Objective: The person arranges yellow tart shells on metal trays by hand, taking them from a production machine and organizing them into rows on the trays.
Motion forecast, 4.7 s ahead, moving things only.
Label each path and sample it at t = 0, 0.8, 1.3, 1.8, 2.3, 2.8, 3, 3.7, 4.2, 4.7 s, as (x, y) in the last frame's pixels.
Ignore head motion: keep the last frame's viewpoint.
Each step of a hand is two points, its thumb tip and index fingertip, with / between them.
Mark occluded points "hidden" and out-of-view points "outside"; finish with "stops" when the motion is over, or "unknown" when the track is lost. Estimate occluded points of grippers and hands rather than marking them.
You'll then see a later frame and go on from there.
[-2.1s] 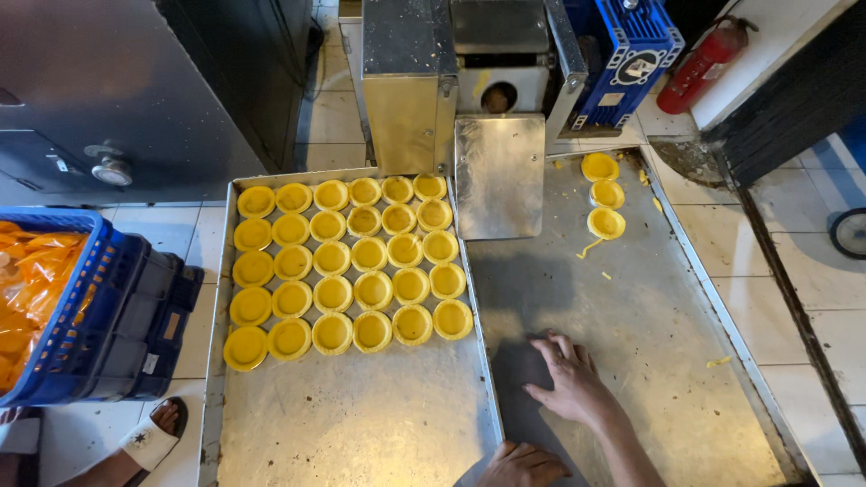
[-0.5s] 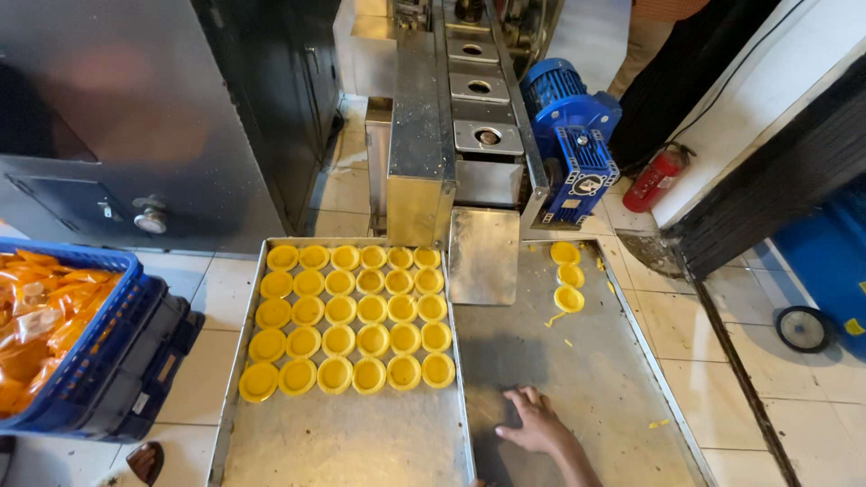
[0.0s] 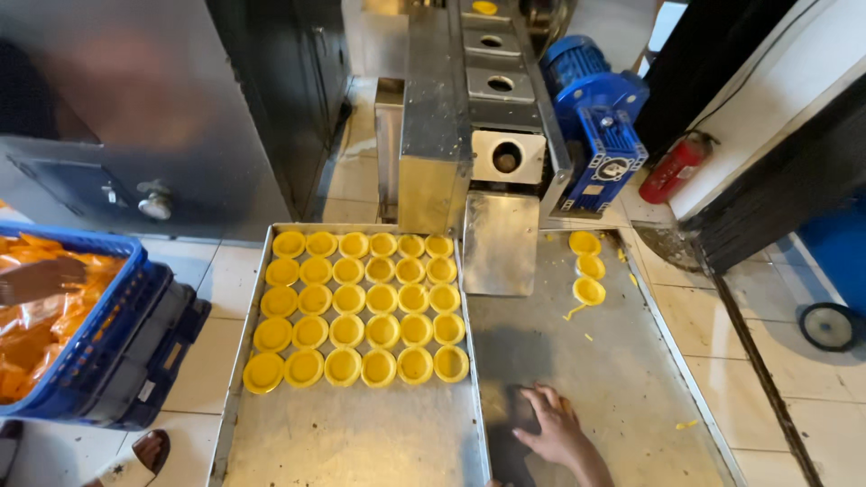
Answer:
yellow tart shell: (484, 7) (484, 7) (484, 7) (484, 7) (484, 7) (484, 7) (484, 7) (484, 7) (484, 7) (505, 438)
right hand: (515, 437)/(521, 395) (513, 446)/(522, 395) (513, 469)/(522, 422) (508, 462)/(526, 407) (513, 466)/(520, 426) (509, 469)/(517, 428) (503, 462)/(516, 425) (497, 468)/(515, 434) (500, 387)/(517, 364) (511, 433)/(514, 424)

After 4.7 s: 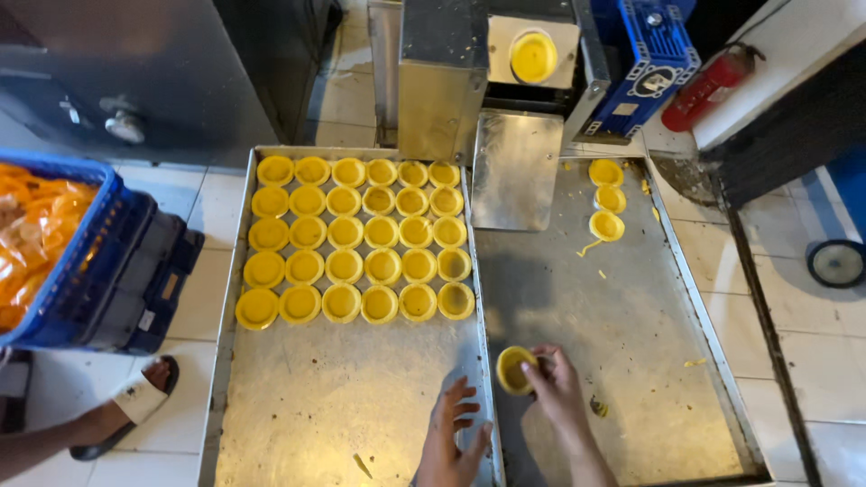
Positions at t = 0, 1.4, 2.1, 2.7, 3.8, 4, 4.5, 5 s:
yellow tart shell: (516, 369) (366, 369) (260, 423) (384, 356) (383, 343) stops
yellow tart shell: (533, 57) (409, 366) (303, 392) (421, 345) stops
yellow tart shell: hidden (523, 99) (501, 344) (461, 335) stops
yellow tart shell: hidden hidden (530, 26) (530, 26) (434, 414) (381, 406) (377, 404) (335, 409)
yellow tart shell: hidden hidden hidden hidden (516, 130) (516, 130) (461, 385) (377, 415)
left hand: (488, 421)/(468, 379) (433, 404)/(410, 362) (347, 409)/(301, 395) (452, 387)/(415, 352) (475, 473)/(458, 417) (436, 444)/(394, 396) (459, 445)/(415, 394) (392, 462)/(367, 411)
right hand: (522, 364)/(525, 355) (512, 312)/(527, 295) (509, 334)/(519, 322) (455, 384)/(457, 342) (520, 311)/(534, 297) (508, 282)/(530, 262) (500, 368)/(502, 359) (533, 319)/(547, 307)

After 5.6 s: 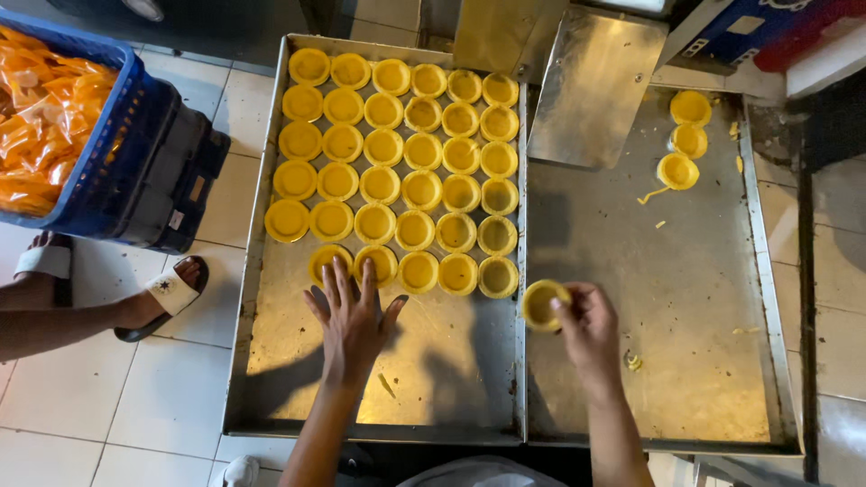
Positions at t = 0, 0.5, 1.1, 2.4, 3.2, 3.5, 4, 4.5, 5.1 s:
yellow tart shell: (545, 306) (430, 331) (299, 359) (281, 258) stops
yellow tart shell: hidden (602, 66) (550, 286) (439, 355) (460, 324) (459, 303) (452, 315) stops
yellow tart shell: hidden hidden hidden (545, 207) (495, 313) stops
yellow tart shell: hidden hidden hidden hidden (557, 259) (554, 292) (471, 387) (375, 378) (326, 374)
yellow tart shell: hidden hidden hidden hidden hidden hidden hidden (550, 226) (513, 344)
left hand: (402, 303)/(368, 259) (465, 426)/(459, 372) (369, 394)/(327, 353) (446, 412)/(414, 360) (509, 392)/(497, 332) (506, 365)/(493, 306) (481, 377)/(483, 340) (424, 431)/(396, 383) (400, 398)/(360, 356)
right hand: (552, 303)/(559, 290) (542, 292)/(547, 270) (551, 285)/(560, 275) (553, 228)/(555, 213) (497, 353)/(505, 312) (558, 296)/(581, 272) (538, 340)/(544, 316) (535, 292)/(547, 264) (522, 331)/(526, 316)

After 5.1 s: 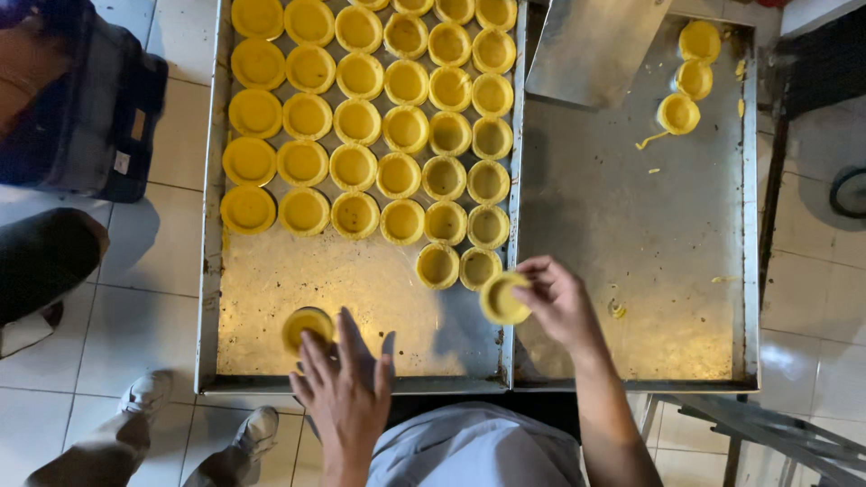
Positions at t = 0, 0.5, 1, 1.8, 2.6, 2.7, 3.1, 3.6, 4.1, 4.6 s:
yellow tart shell: (307, 331) (351, 336) (353, 270) stops
yellow tart shell: (505, 298) (406, 336) (401, 263) (396, 268) stops
yellow tart shell: hidden (561, 125) (541, 175) (414, 337) (359, 329) (339, 325) (318, 329) (238, 297) (243, 258) (243, 258)
yellow tart shell: hidden hidden hidden (537, 185) (398, 360) (386, 360) (368, 344) (288, 278) (297, 261) (297, 261)
yellow tart shell: hidden hidden hidden hidden hidden outside outside (515, 281) (403, 355) (393, 353)
yellow tart shell: hidden hidden hidden hidden hidden hidden hidden hidden outside (533, 183)
left hand: (388, 354)/(343, 313) (418, 380)/(390, 328) (438, 307)/(392, 263) (445, 382)/(425, 330) (422, 394)/(404, 342) (394, 397)/(382, 344) (376, 387)/(357, 335) (317, 320)/(275, 281) (350, 331)/(321, 281) (426, 394)/(405, 354)
right hand: (514, 285)/(517, 268) (437, 310)/(456, 262) (540, 193)/(564, 171) (545, 196)/(567, 168) (561, 235)/(554, 225) (577, 214)/(578, 203) (544, 184)/(557, 157) (521, 280)/(528, 254) (572, 191)/(591, 168) (545, 170)/(551, 155)

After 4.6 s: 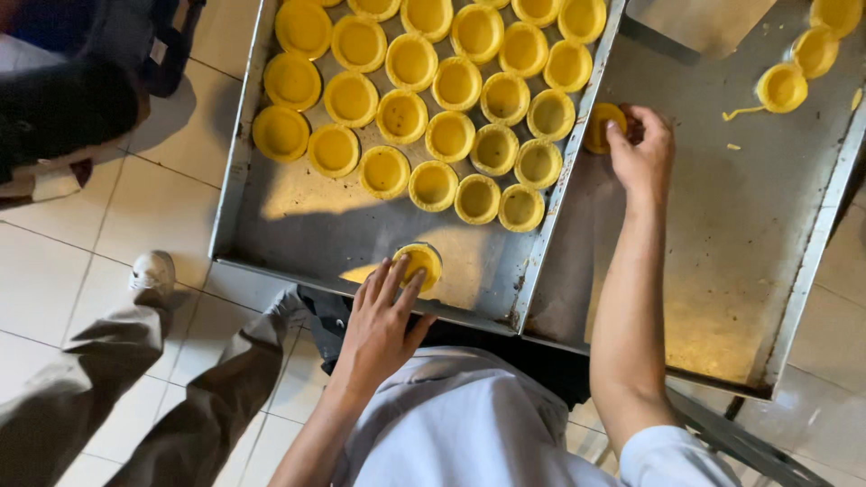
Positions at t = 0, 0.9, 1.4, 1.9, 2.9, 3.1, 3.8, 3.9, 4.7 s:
yellow tart shell: (415, 268) (421, 261) (422, 257) (366, 254) (424, 228) stops
yellow tart shell: (604, 129) (616, 195) (499, 257) (421, 242) (475, 238) (466, 233) (467, 245) stops
yellow tart shell: hidden (619, 87) (631, 86) (563, 236) (513, 254) stops
yellow tart shell: hidden hidden hidden (606, 130) (591, 194) (596, 230) (307, 216) (303, 216) (270, 226)
yellow tart shell: hidden hidden hidden hidden hidden (613, 145) (613, 145) (567, 254) (348, 214)
left hand: (439, 316)/(427, 272) (467, 324)/(440, 260) (486, 324)/(478, 266) (446, 295)/(413, 246) (493, 283)/(476, 224) (508, 295)/(485, 225) (358, 239)/(325, 202) (375, 251)/(345, 213) (339, 250)/(301, 209)
right hand: (619, 121)/(630, 105) (627, 192)/(638, 183) (629, 95)/(643, 87) (580, 228)/(587, 224) (597, 201)/(622, 182) (593, 227)/(615, 218) (579, 273)/(603, 255) (579, 273)/(600, 256) (585, 146)/(610, 126)

